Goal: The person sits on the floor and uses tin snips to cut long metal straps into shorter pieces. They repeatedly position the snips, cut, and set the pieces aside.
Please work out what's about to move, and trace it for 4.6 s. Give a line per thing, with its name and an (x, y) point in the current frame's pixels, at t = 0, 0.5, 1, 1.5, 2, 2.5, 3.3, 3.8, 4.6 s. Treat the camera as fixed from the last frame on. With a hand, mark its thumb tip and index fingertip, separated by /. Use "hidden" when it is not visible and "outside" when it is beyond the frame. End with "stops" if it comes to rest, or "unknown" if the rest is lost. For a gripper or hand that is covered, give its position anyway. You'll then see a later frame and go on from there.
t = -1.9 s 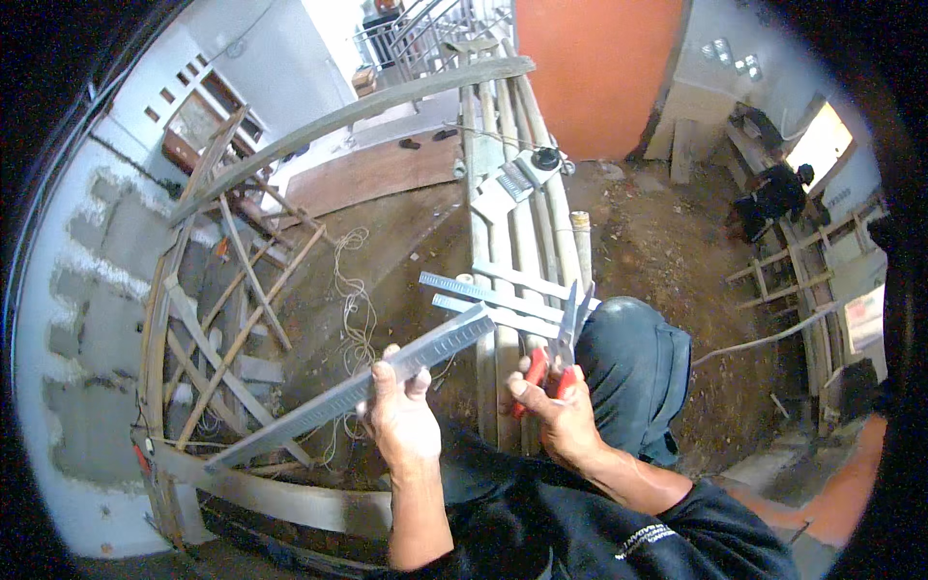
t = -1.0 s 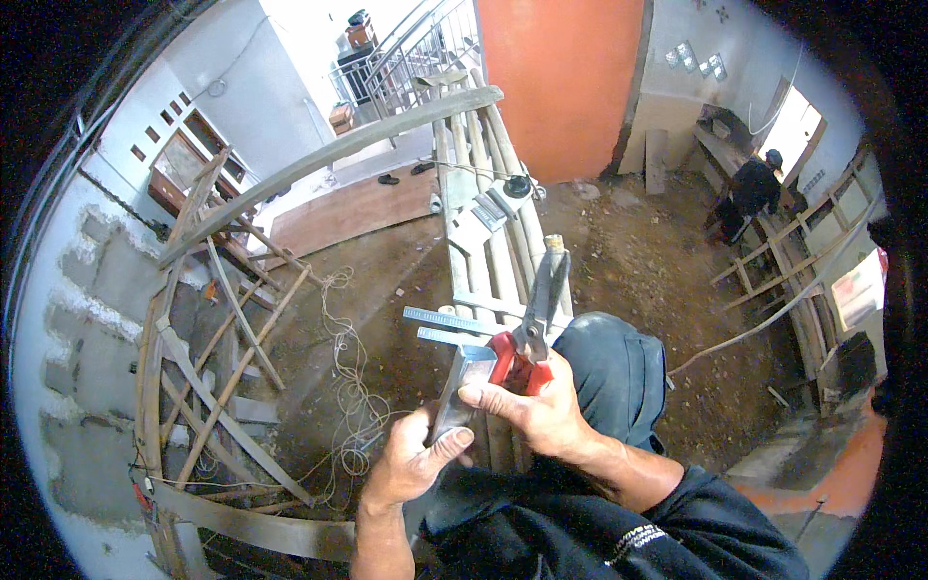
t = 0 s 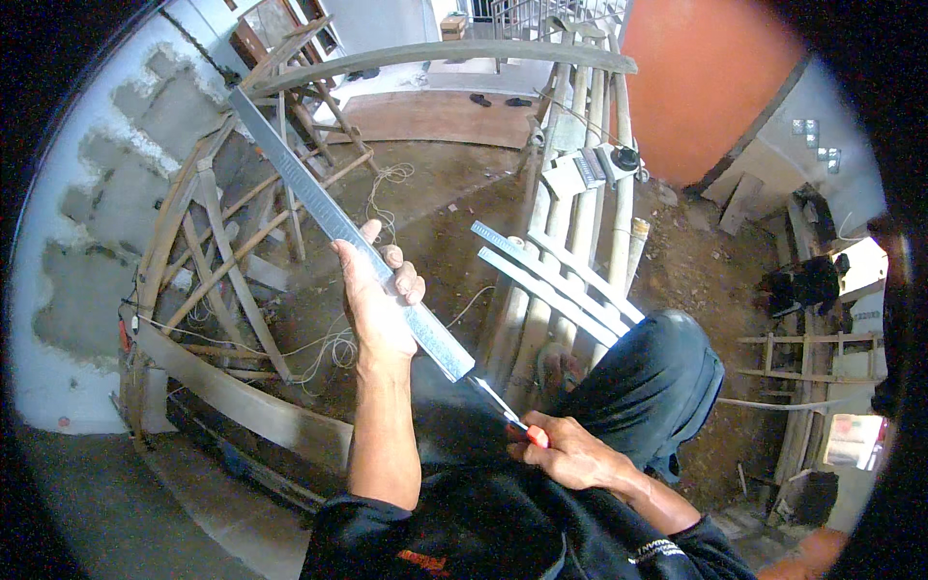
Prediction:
red-handled tin snips: (516, 420) (517, 410) (514, 410) (510, 411) (520, 411) (512, 409) (524, 406) (518, 401) (516, 414)
ribbed metal channel with snipped end: (360, 249) (385, 243) (383, 251) (371, 245) (368, 231) (362, 228) (392, 219) (392, 217) (340, 256)
left hand: (332, 245)/(373, 225) (372, 240)/(404, 228) (369, 244)/(403, 225) (353, 238)/(393, 220) (359, 233)/(399, 213) (348, 228)/(389, 207) (385, 227)/(426, 214) (396, 217)/(421, 221) (327, 232)/(367, 240)
right hand: (519, 455)/(522, 444) (511, 444)/(511, 434) (512, 444)/(508, 433) (510, 444)/(510, 436) (518, 440)/(510, 433) (513, 444)/(506, 435) (513, 433)/(512, 436) (504, 423)/(509, 427) (505, 440)/(511, 437)

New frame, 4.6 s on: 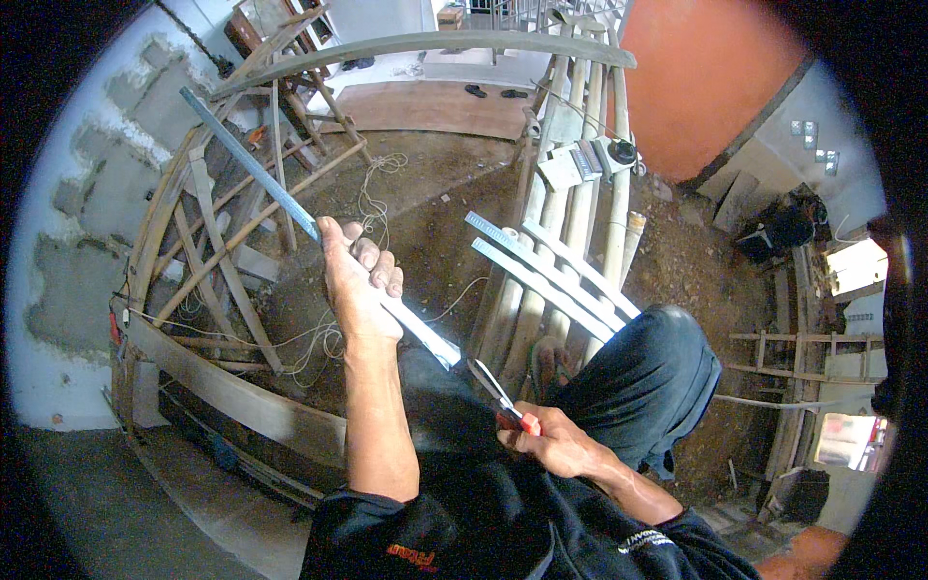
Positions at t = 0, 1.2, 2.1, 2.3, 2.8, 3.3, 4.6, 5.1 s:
red-handled tin snips: (510, 409) (500, 409) (504, 407) (512, 414) (498, 416) (497, 410) (502, 411) (577, 390)
ribbed metal channel with snipped end: (331, 246) (354, 241) (360, 234) (332, 251) (325, 252) (348, 245) (365, 233) (313, 245)
left hand: (318, 222)/(359, 229) (351, 223)/(390, 240) (364, 221)/(397, 243) (324, 218)/(356, 240) (314, 227)/(352, 243) (348, 230)/(386, 248) (365, 220)/(398, 248) (300, 237)/(329, 243)
right hand: (499, 436)/(505, 432) (495, 438)/(496, 434) (496, 441)/(492, 430) (518, 445)/(511, 436) (510, 450)/(500, 441) (501, 445)/(496, 437) (495, 435)/(492, 438) (558, 411)/(563, 433)

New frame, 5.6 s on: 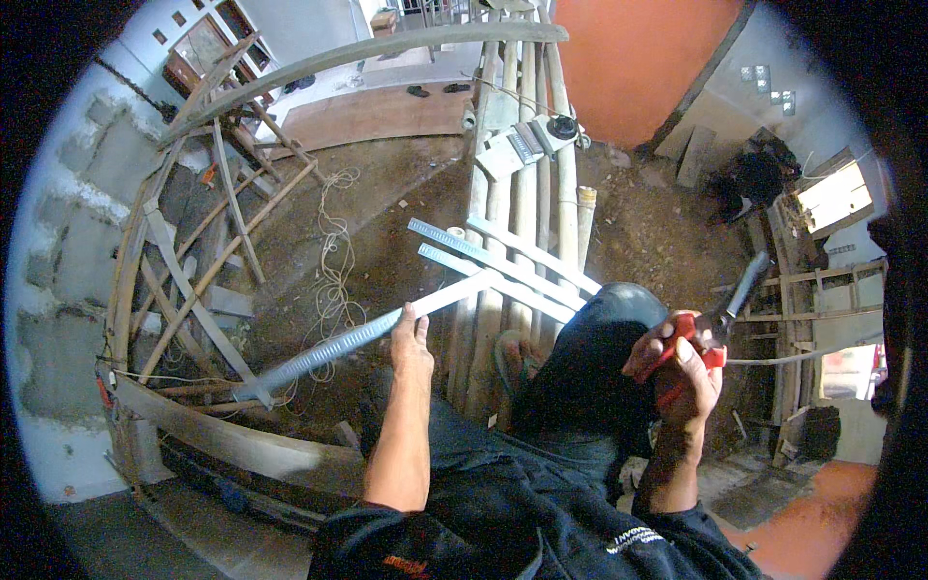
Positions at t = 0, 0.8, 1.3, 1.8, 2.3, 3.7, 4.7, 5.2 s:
red-handled tin snips: (715, 328) (709, 341) (711, 339) (759, 264) (512, 253) (562, 244) (577, 278) (556, 280)
ribbed metal channel with snipped end: (380, 328) (401, 360) (406, 354) (420, 351) (439, 344) (405, 322) (449, 367) (460, 362)
ribbed metal channel with plain ends: (512, 290) (512, 290) (516, 291) (521, 290) (550, 299) (502, 207) (528, 282) (509, 273)
left hand: (407, 304)/(403, 306) (408, 315)/(416, 313) (427, 315)/(427, 314) (420, 329)/(437, 323) (472, 339)/(487, 336) (421, 252)/(425, 272) (491, 300)/(477, 306) (505, 296)/(488, 278)
right hand: (683, 344)/(671, 321) (668, 356)/(665, 332) (663, 356)/(662, 331) (707, 278)/(712, 270) (479, 288)/(487, 269) (548, 276)/(567, 244) (559, 294)/(560, 251) (559, 285)/(547, 250)

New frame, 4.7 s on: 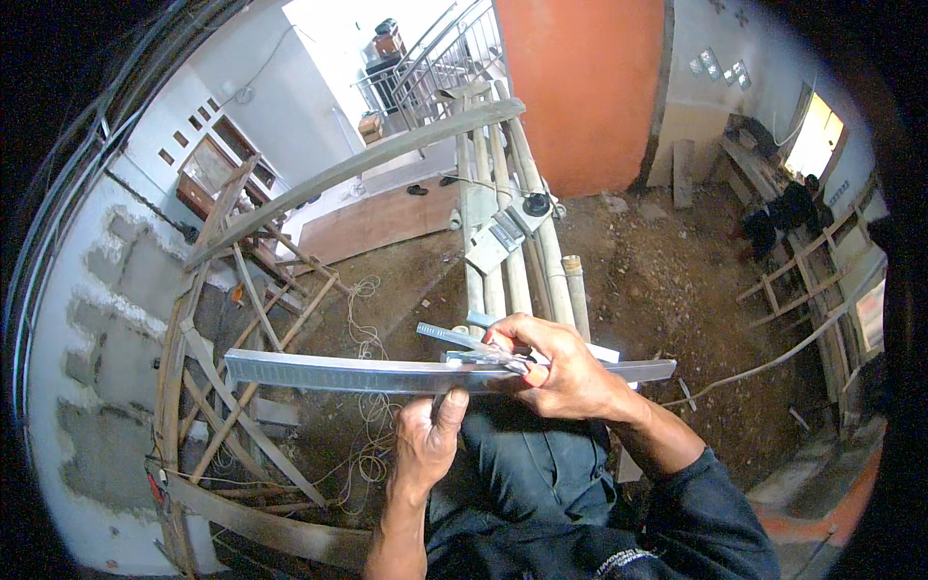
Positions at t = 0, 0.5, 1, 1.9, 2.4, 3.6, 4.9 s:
red-handled tin snips: (518, 362) (498, 369) (493, 302) (481, 321) (451, 353) (563, 292) (547, 295)
ribbed metal channel with snipped end: (439, 449) (446, 445) (447, 453) (446, 456) (450, 456) (420, 454) (433, 436)
ribbed metal channel with plain ends: (471, 377) (453, 374) (450, 348) (454, 349) (461, 343) (539, 314) (569, 324)
left hand: (459, 393)/(461, 397) (466, 388)/(464, 374) (469, 371)/(476, 380) (459, 356)/(474, 390) (464, 359)/(467, 357) (362, 362)/(432, 408) (414, 369)/(451, 398)
right hand: (507, 378)/(496, 345) (505, 371)/(484, 348) (480, 329)/(487, 323) (496, 349)/(476, 328) (479, 371)/(461, 331) (562, 319)/(559, 306) (552, 310)/(549, 300)

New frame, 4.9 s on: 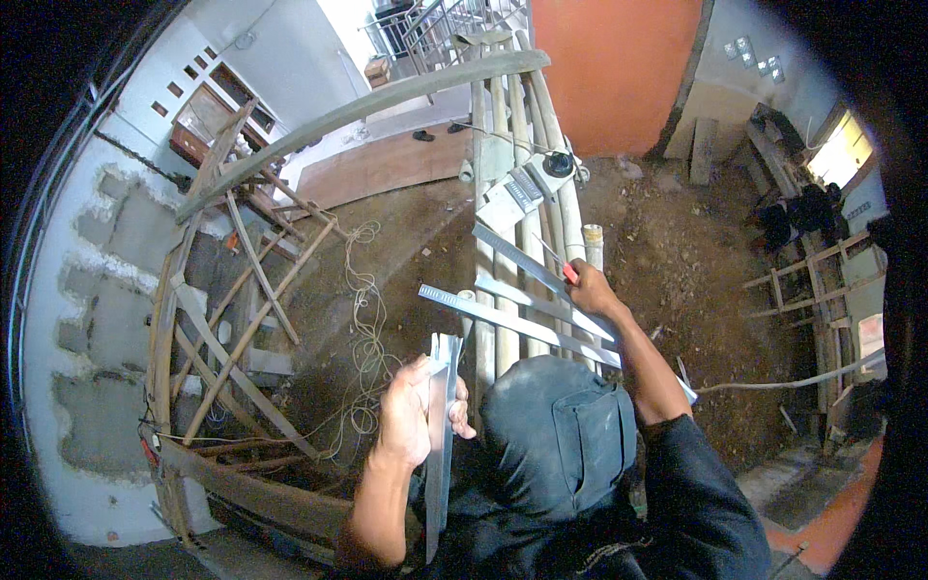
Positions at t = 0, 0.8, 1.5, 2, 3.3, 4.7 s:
red-handled tin snips: (566, 267) (523, 236) (538, 273) (489, 341) (480, 381) (512, 358)
ribbed metal channel with snipped end: (439, 435) (436, 428) (449, 430) (430, 428) (420, 426) (403, 448)
ribbed metal channel with plain ends: (587, 302) (538, 297) stops
left hand: (420, 357)/(460, 391) (447, 403)/(465, 391) (468, 410)/(480, 391) (461, 381)/(451, 393) (473, 368)/(449, 362) (475, 360)/(442, 362)
right hand: (569, 284)/(566, 272) (513, 272)/(522, 267) (506, 341)/(516, 312) (488, 346)/(481, 323) (471, 374)/(477, 343) (480, 362)/(492, 327)

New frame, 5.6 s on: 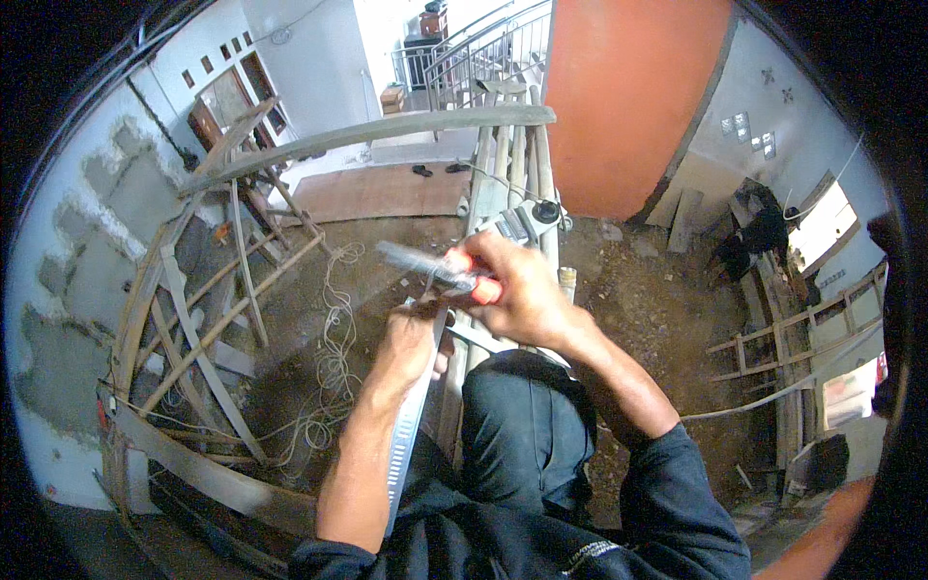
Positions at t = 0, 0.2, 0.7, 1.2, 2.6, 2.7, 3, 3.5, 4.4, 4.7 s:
red-handled tin snips: (452, 277) (510, 219) (427, 299) (429, 287) (428, 320) (429, 320) (525, 262) (481, 271) (450, 340) (445, 339)
ribbed metal channel with snipped end: (413, 399) (401, 393) (410, 398) (414, 405) (422, 403) (422, 403) (390, 344) (376, 368) (353, 358) (353, 360)
left hand: (440, 304)/(446, 329) (418, 292)/(434, 330) (441, 308)/(443, 325) (440, 304)/(438, 312) (442, 321)/(442, 302) (442, 322)/(442, 303) (407, 304)/(404, 314) (395, 345)/(390, 326) (385, 342)/(353, 329) (383, 344)/(351, 336)
right hand: (467, 289)/(474, 262) (489, 256)/(500, 233) (449, 302)/(454, 279) (457, 306)/(453, 275) (456, 320)/(454, 293) (457, 321)/(453, 293) (473, 285)/(494, 261) (448, 291)/(459, 300) (470, 354)/(477, 340) (476, 360)/(479, 343)

